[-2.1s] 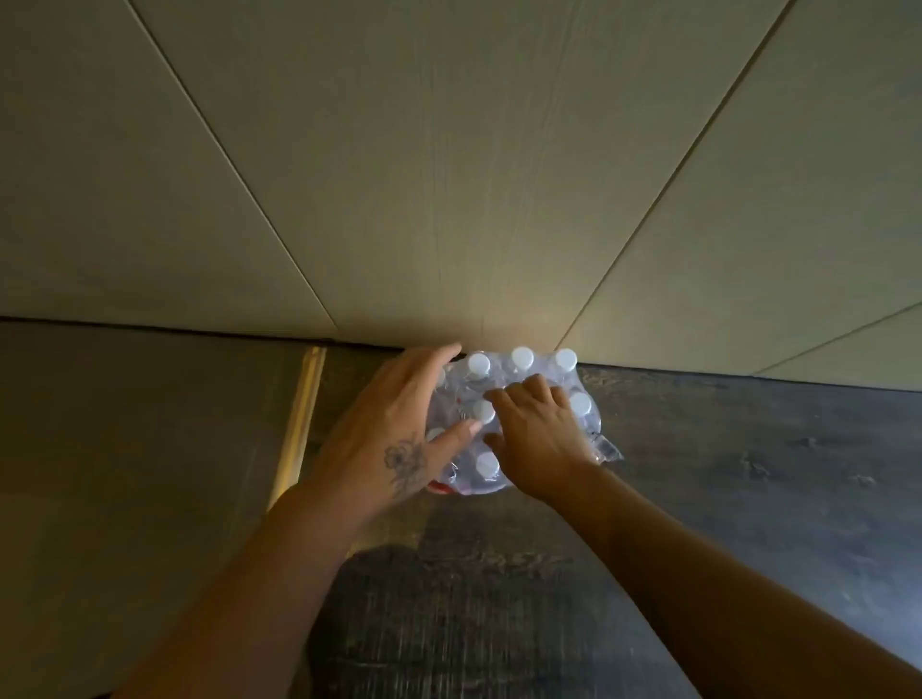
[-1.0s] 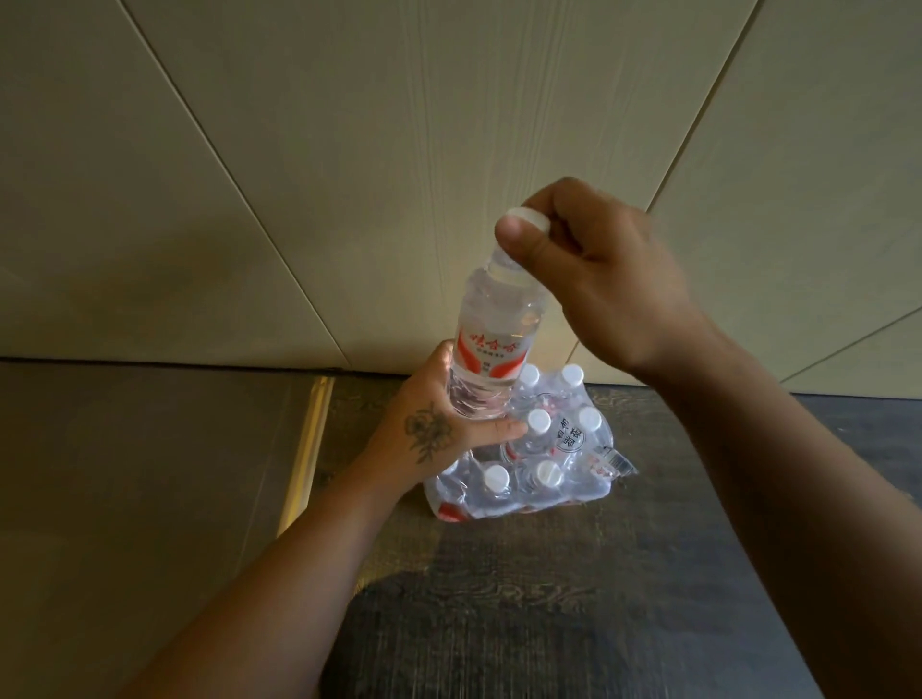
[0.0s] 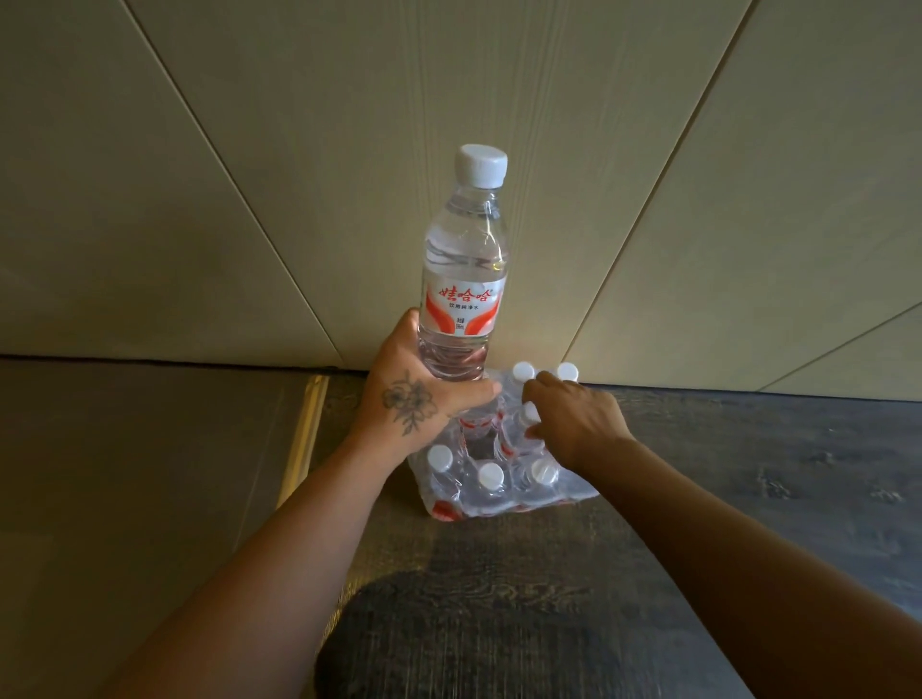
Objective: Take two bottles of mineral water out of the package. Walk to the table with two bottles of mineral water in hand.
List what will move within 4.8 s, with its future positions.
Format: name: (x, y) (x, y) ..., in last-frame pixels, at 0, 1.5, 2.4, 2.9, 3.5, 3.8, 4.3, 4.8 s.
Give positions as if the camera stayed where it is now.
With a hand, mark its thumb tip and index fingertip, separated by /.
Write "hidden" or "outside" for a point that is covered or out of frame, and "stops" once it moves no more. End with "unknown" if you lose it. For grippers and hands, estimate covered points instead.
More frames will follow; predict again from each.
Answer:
clear water bottle with red and white label: (464, 285) (442, 278) (451, 283) (482, 253) hidden hidden hidden hidden
clear water bottle with red and white label: (524, 432) (543, 313) (568, 305) (654, 273) hidden hidden hidden hidden
left hand: (497, 382)/(458, 332) (482, 380)/(444, 333) (500, 386)/(459, 336) (565, 372)/(514, 331) unknown
right hand: (525, 424)/(530, 396) (530, 297)/(541, 276) (531, 363)/(555, 314) (615, 355)/(601, 324) unknown

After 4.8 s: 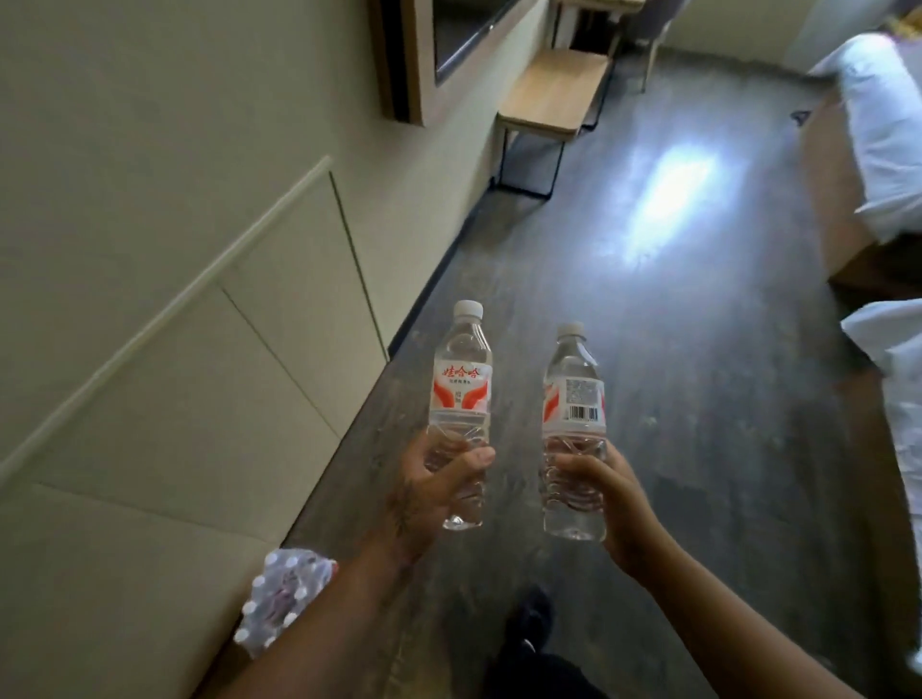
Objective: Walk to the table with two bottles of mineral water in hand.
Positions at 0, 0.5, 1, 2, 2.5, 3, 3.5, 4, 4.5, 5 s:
clear water bottle with red and white label: (461, 411) (630, 290) (668, 169) (740, 25) outside outside outside outside outside outside
clear water bottle with red and white label: (573, 429) (718, 315) (732, 196) (790, 38) outside outside outside outside outside outside
left hand: (487, 457)/(476, 439) (663, 317)/(633, 321) (691, 181)/(665, 199) (757, 27)/(736, 46) outside outside outside outside outside outside
right hand: (555, 470)/(551, 437) (705, 336)/(685, 329) (716, 205)/(707, 213) (779, 44)/(770, 55) outside/(771, 7) outside outside outside outside outside

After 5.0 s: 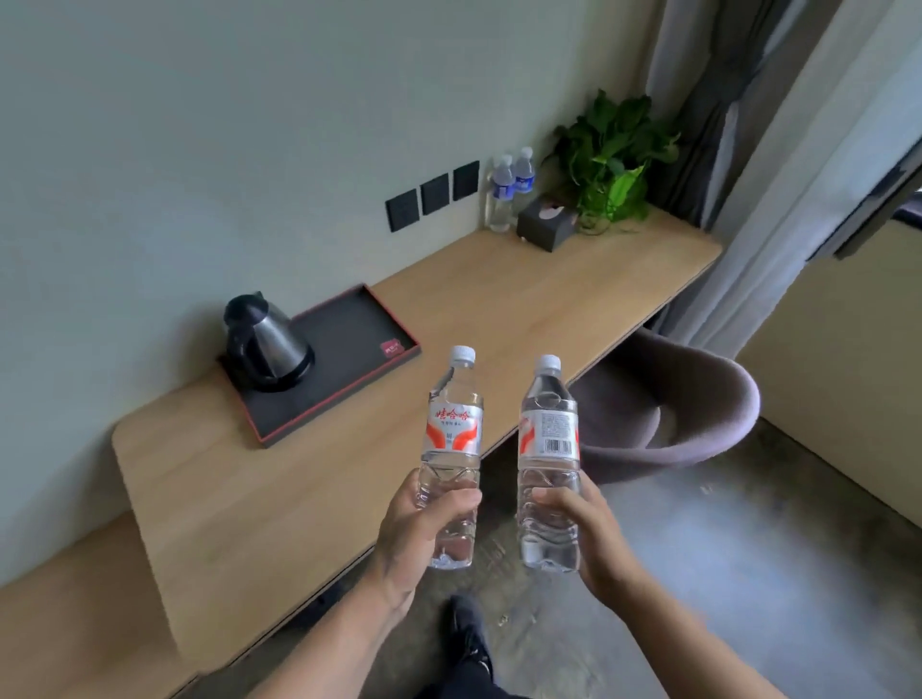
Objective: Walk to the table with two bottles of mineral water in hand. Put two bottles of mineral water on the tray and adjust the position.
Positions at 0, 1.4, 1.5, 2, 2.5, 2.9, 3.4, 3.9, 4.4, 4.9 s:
clear water bottle with red and white label: (452, 451) (353, 301) (341, 300) (313, 264) (321, 277) (326, 288) (330, 295) (323, 268) (327, 268) (324, 277)
clear water bottle with red and white label: (549, 460) (416, 271) (405, 269) (367, 248) (353, 252) (353, 267) (355, 276) (348, 260) stops
left hand: (475, 502)/(465, 481) (387, 310)/(380, 322) (377, 310)/(370, 322) (347, 267)/(327, 275) (348, 297)/(325, 287) (350, 306)/(334, 285) (351, 303)/(325, 296) (336, 270)/(305, 263) (320, 254)/(316, 243) (313, 265)/(307, 255)
right hand: (536, 502)/(529, 475) (424, 295)/(416, 300) (409, 291)/(404, 300) (375, 277)/(365, 265) (357, 279)/(347, 262) (362, 293)/(352, 273) (365, 299)/(350, 278) (361, 258)/(345, 236) (345, 237)/(328, 239) (334, 245)/(332, 235)

